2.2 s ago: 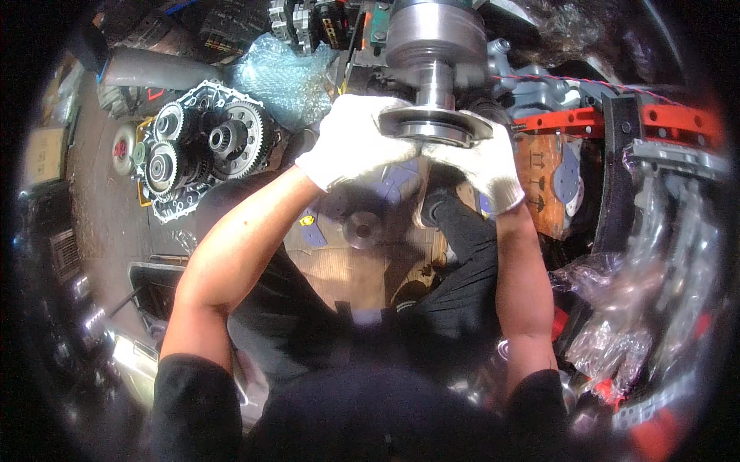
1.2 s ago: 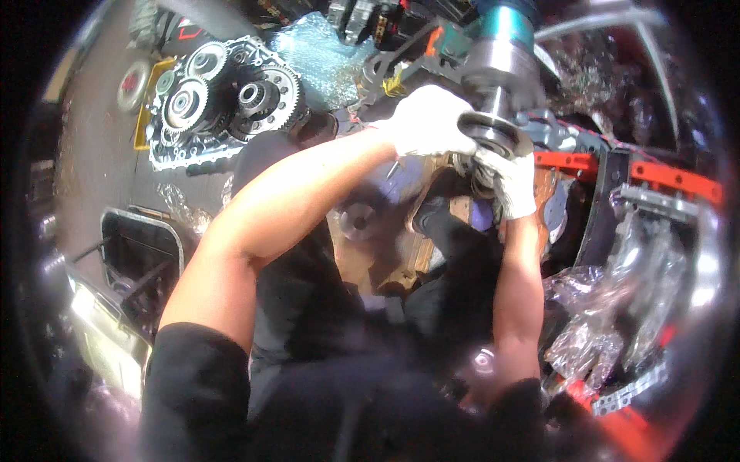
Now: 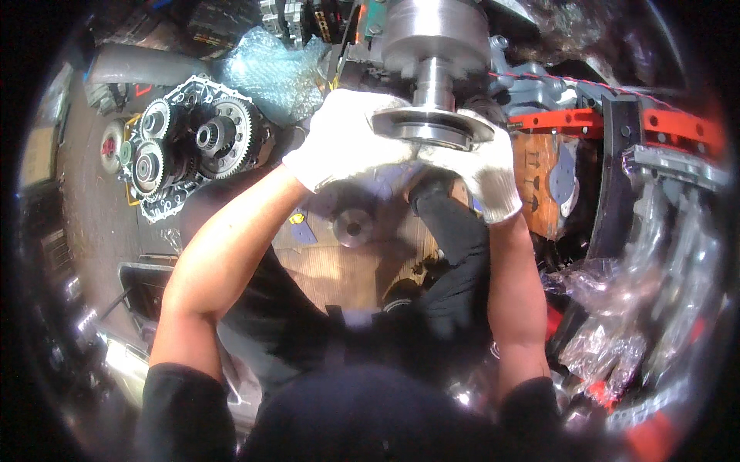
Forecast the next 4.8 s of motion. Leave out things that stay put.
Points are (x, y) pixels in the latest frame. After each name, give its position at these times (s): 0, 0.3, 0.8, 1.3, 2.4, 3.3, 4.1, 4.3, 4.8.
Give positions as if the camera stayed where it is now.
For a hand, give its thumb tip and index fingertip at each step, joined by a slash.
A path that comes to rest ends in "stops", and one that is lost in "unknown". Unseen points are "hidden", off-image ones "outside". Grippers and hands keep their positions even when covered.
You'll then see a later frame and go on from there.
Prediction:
left hand: (416, 149)/(409, 110) (415, 150)/(409, 111) (415, 149)/(411, 110) (416, 149)/(413, 113) (414, 147)/(412, 108) (391, 130)/(384, 101) (414, 149)/(412, 111) (340, 93)/(353, 73) (300, 202)/(295, 208)
right hand: (424, 156)/(436, 120) (426, 152)/(435, 124) (425, 150)/(433, 115) (429, 151)/(434, 119) (426, 151)/(438, 113) (407, 134)/(413, 87) (422, 141)/(436, 92) (421, 146)/(434, 98) (457, 165)/(452, 142)

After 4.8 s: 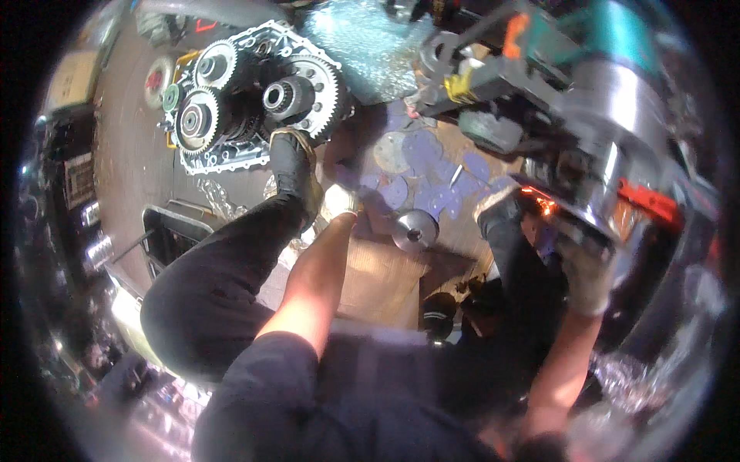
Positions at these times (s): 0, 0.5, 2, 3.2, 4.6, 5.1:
purple sandpaper disc: (368, 200) (361, 185) hidden (527, 168) (556, 179) (536, 163)
left hand: (361, 187)/(353, 190) (371, 195)/(357, 195) (562, 225)/(553, 176) (587, 127)/(557, 152) (569, 253)/(601, 172) (549, 222)/(573, 168)
right hand: (562, 232)/(564, 205) (559, 237)/(562, 206) (544, 224)/(554, 161) (555, 239)/(560, 184) (562, 237)/(572, 180) (576, 252)/(638, 212)

